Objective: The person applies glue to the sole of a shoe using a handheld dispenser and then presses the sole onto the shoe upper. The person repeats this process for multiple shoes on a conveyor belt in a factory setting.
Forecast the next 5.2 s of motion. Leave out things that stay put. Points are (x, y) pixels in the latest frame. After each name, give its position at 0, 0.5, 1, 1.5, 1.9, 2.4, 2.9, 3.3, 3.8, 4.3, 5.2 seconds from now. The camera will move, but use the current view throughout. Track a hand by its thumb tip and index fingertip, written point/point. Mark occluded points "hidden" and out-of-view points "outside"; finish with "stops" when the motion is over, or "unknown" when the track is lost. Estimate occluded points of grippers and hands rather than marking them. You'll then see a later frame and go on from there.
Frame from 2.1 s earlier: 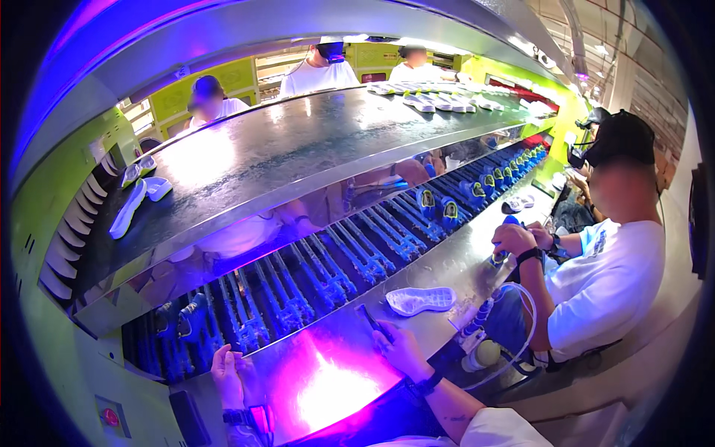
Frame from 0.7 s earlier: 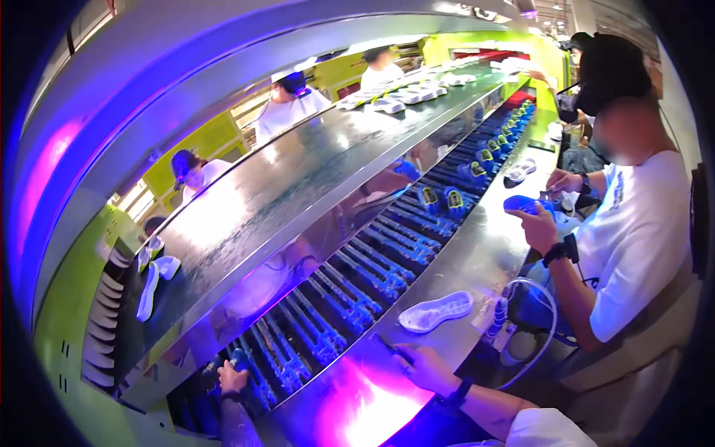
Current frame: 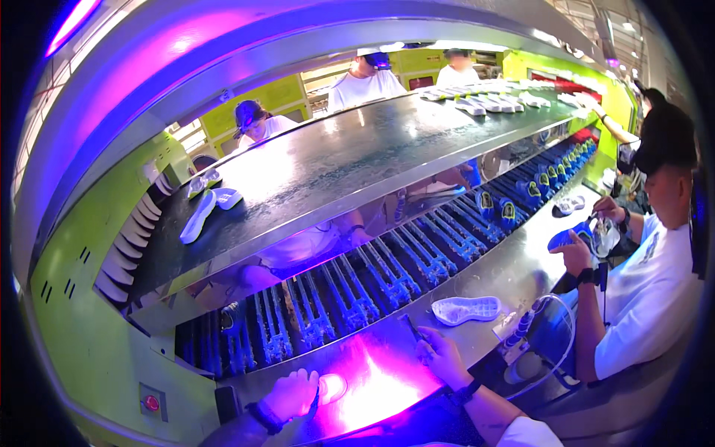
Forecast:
blue-gray shoe upper on a last: (321, 391) (308, 399) (318, 418) (297, 424) (283, 425) (274, 418) (270, 419) (262, 413) (249, 404) (250, 406) (262, 416)
glue dispenser brush with hose: (417, 334) (359, 388) (344, 387) (348, 385) (335, 385) (346, 398) (342, 405) (345, 415) (338, 408) (331, 402) (332, 406)
left hand: (314, 395)/(311, 382) (324, 408)/(307, 383) (324, 412)/(314, 394) (316, 427)/(317, 420) (313, 431)/(314, 428) (305, 429)/(305, 423) (298, 430)/(296, 424) (288, 424)/(288, 413) (283, 409)/(272, 386) (286, 418)/(274, 390) (295, 445)/(290, 411)
right hand: (420, 346)/(420, 333) (371, 400)/(369, 385) (351, 408)/(346, 393) (359, 396)/(355, 381) (349, 395)/(345, 378) (356, 412)/(354, 394) (354, 419)/(351, 405) (356, 425)/(350, 410) (348, 422)/(345, 405) (346, 411)/(337, 401) (342, 416)/(335, 402)

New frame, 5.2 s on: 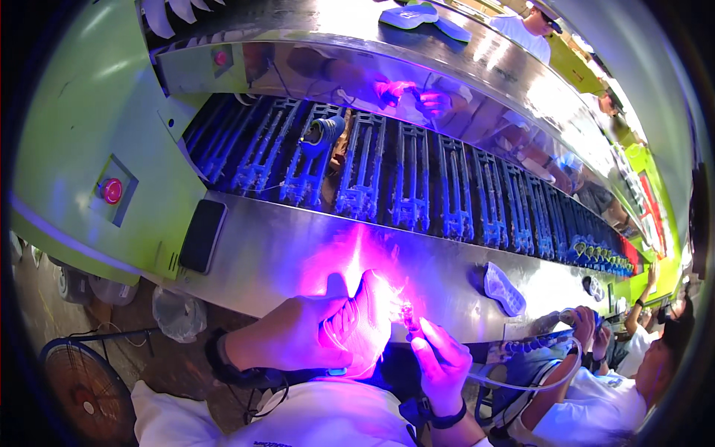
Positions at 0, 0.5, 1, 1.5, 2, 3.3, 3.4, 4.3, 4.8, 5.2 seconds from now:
blue-gray shoe upper on a last: (362, 324) (353, 317) (337, 304) (323, 287) (323, 289) (312, 297) (313, 298) (300, 289) (356, 165) (370, 171)
glue dispenser brush with hose: (412, 324) (404, 337) (391, 326) (389, 328) (396, 304) (377, 300) (378, 300) (339, 280) (396, 278) (383, 280)
left hand: (347, 364)/(349, 304) (344, 351)/(342, 282) (327, 324)/(321, 267) (312, 289)/(308, 246) (302, 267)/(314, 278) (278, 275)/(308, 311) (280, 278)/(308, 316) (272, 288)/(289, 265) (342, 180)/(340, 148) (327, 181)/(327, 161)
right hand: (418, 342)/(420, 321) (407, 351)/(411, 340) (398, 345)/(402, 326) (395, 343)/(397, 328) (407, 323)/(404, 304) (384, 317)/(380, 297) (381, 317)/(380, 297) (345, 302)/(350, 281) (390, 294)/(398, 278) (381, 294)/(387, 280)

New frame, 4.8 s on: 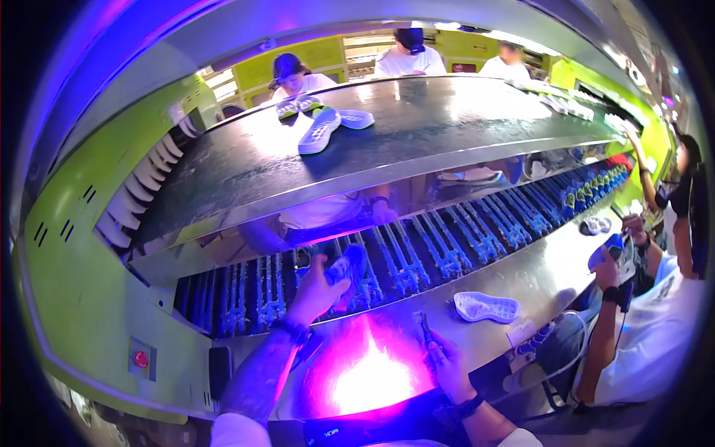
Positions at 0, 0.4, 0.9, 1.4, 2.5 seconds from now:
glue dispenser brush with hose: (427, 334) (417, 342) (437, 328) (474, 318) (469, 326)
left hand: (344, 285)/(329, 260) (333, 289)/(325, 272) (239, 322)/(246, 320) (246, 324)/(253, 328) (241, 326)/(242, 316)
right hand: (427, 350)/(428, 334) (420, 353)/(420, 340) (440, 342)/(443, 327) (447, 346)/(454, 327) (365, 310)/(362, 305)

